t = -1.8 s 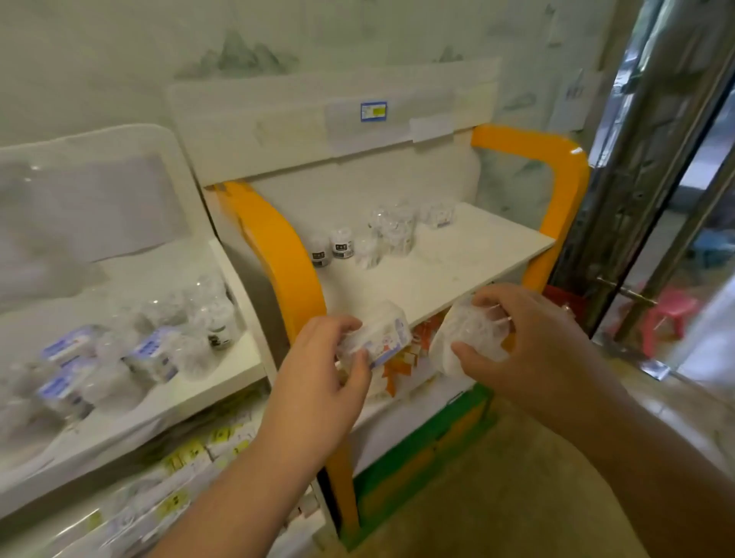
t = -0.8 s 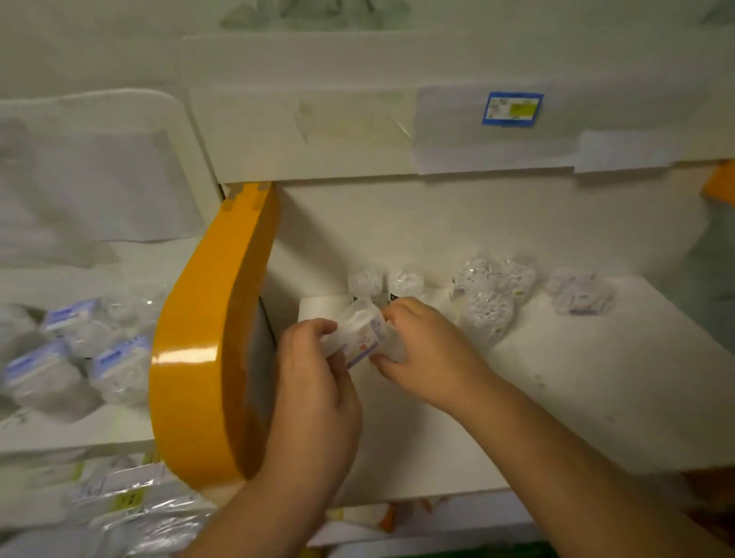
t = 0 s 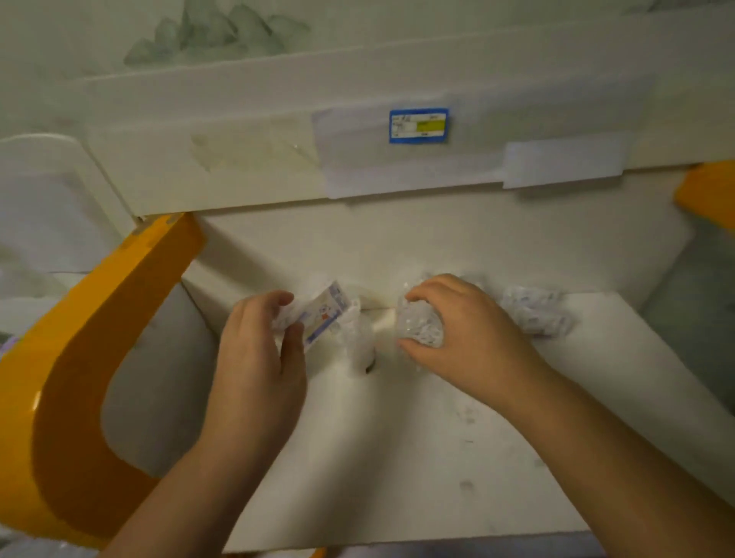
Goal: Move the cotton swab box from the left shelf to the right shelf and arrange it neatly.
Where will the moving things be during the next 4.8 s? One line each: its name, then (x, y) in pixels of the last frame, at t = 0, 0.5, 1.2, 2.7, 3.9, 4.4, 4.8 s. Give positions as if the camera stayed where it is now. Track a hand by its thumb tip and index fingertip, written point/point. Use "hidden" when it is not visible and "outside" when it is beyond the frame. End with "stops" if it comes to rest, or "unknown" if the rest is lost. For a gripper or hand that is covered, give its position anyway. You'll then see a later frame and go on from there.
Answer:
clear flat swab box: (315, 314) (565, 355) stops
left hand: (294, 322)/(289, 294) (545, 364)/(558, 340) (494, 359)/(484, 317) outside outside outside outside
right hand: (399, 343)/(405, 302) (678, 395)/(694, 346) (587, 375)/(590, 331) outside outside outside outside

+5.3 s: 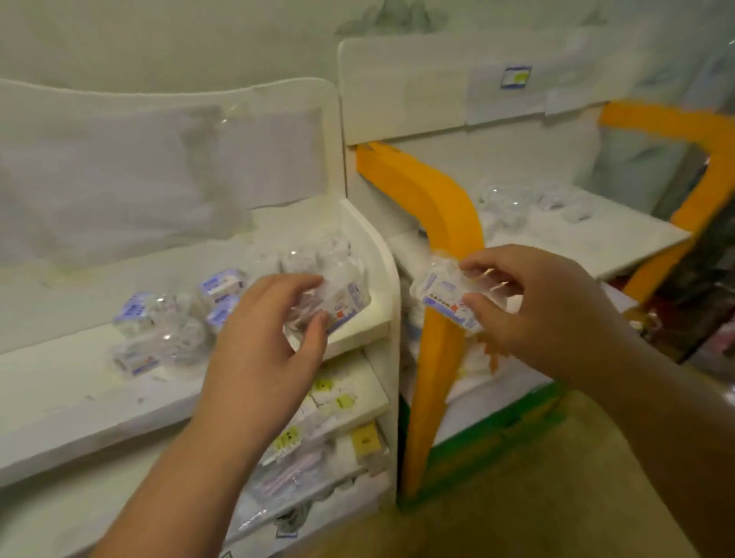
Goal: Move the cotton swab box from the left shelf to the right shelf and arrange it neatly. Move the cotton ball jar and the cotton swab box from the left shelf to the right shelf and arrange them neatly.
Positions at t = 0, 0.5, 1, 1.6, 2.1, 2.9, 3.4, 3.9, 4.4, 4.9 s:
clear flat swab box: (330, 306) (565, 278) (607, 215) (614, 216) (598, 205) (583, 210) stops
clear flat swab box: (455, 295) (650, 266) (686, 203) (673, 194) (655, 202) (598, 212) hidden hidden hidden hidden
left hand: (326, 318)/(325, 284) (559, 290)/(559, 265) (600, 225)/(606, 205) (609, 223)/(608, 211) (595, 209)/(588, 206) (574, 206)/(576, 192) (560, 208)/(543, 188) (552, 267)/(520, 233) (371, 409)/(324, 377) (177, 376)/(136, 342)
right hand: (465, 302)/(457, 266) (668, 273)/(661, 241) (694, 199)/(691, 181) (679, 193)/(674, 182) (661, 202)/(654, 192) (607, 213)/(595, 206) (594, 191)/(585, 176) (547, 246)/(526, 224) (422, 338)/(396, 314) (237, 302)/(219, 287)

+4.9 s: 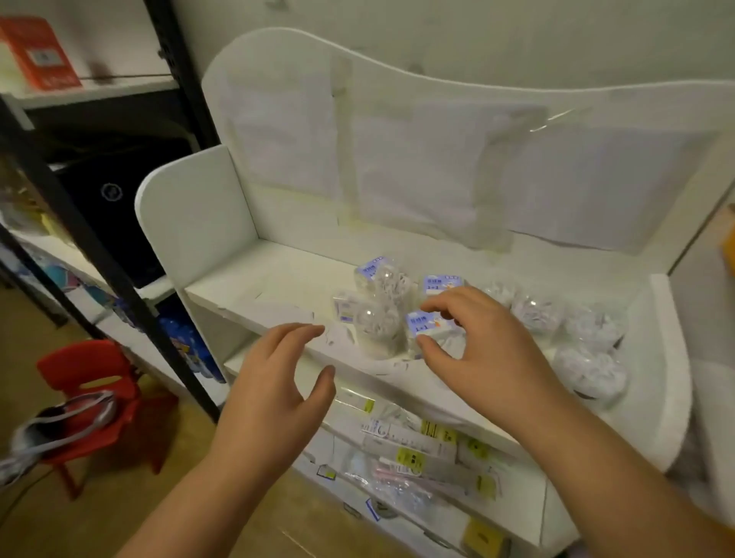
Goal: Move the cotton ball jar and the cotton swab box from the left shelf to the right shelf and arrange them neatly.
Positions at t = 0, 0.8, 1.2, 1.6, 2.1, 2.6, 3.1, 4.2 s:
clear flat swab box: (346, 307) (354, 304) (310, 263) (319, 248) (381, 260) outside outside outside
round jar with white and yellow label: (392, 284) (392, 284) (390, 282) (397, 263) (488, 306) hidden hidden outside
left hand: (334, 368)/(328, 319) (344, 308)/(353, 290) (301, 271)/(307, 252) (312, 255)/(317, 235) (375, 270)/(382, 243) outside outside outside
right hand: (422, 338)/(416, 311) (390, 287)/(391, 270) (373, 276)/(391, 253) (376, 264)/(402, 228) (458, 306)/(497, 257) unknown

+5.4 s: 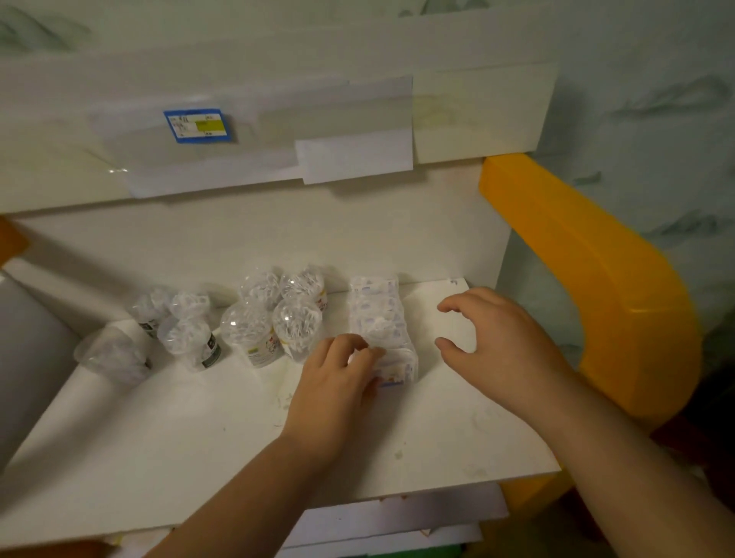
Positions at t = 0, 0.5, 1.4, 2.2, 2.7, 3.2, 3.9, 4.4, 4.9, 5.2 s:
clear domed swab jar: outside outside outside outside outside outside outside outside outside (170, 422)
blue-topped swab box: outside outside outside outside outside outside outside outside outside (58, 400)
left hand: (372, 384)/(375, 355) (147, 410)/(113, 355) outside outside outside outside outside outside outside (60, 435)/(63, 381)
right hand: (439, 339)/(437, 308) (245, 362)/(239, 329) outside outside outside outside outside outside outside/(17, 557) (148, 433)/(187, 375)

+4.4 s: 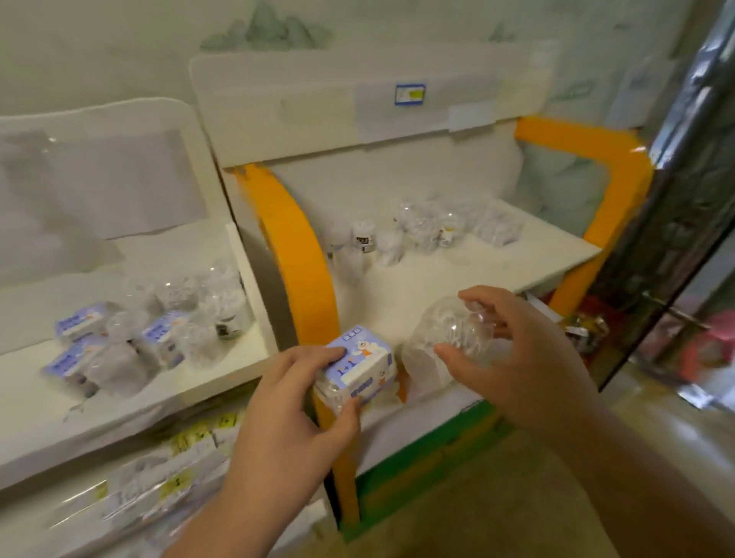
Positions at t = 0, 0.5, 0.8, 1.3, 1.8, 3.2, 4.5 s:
clear domed swab jar: (448, 341) (515, 277) (468, 251) (439, 246) stops
blue-topped swab box: (355, 368) (426, 267) (419, 240) (433, 204) (517, 170) (493, 197) (493, 197)
left hand: (352, 403)/(346, 353) (428, 288)/(423, 257) (421, 258)/(415, 229) (442, 213)/(429, 195) (515, 178)/(511, 164) (431, 238)/(407, 209) (2, 393)/outside
right hand: (440, 357)/(456, 294) (511, 278)/(522, 240) (463, 249)/(467, 219) (469, 230)/(464, 207) (554, 196)/(554, 177) (460, 223)/(450, 203) (89, 355)/(72, 326)

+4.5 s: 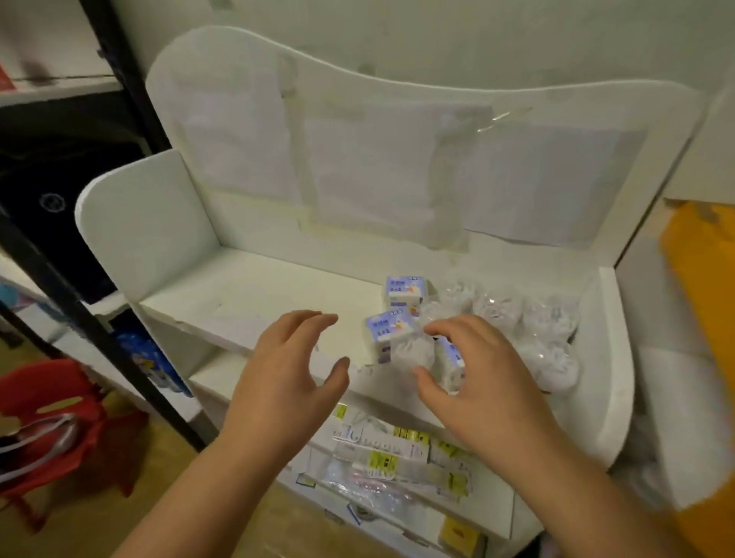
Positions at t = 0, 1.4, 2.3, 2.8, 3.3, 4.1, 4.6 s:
blue-topped swab box: (390, 334) (292, 264) (468, 330) outside hidden outside outside
blue-topped swab box: (405, 292) (360, 283) (594, 448) hidden hidden hidden hidden
left hand: (348, 359)/(338, 310) (287, 287)/(283, 252) (448, 371)/(454, 308) unknown
right hand: (416, 371)/(418, 329) (374, 299)/(389, 290) (574, 466)/(649, 413) unknown

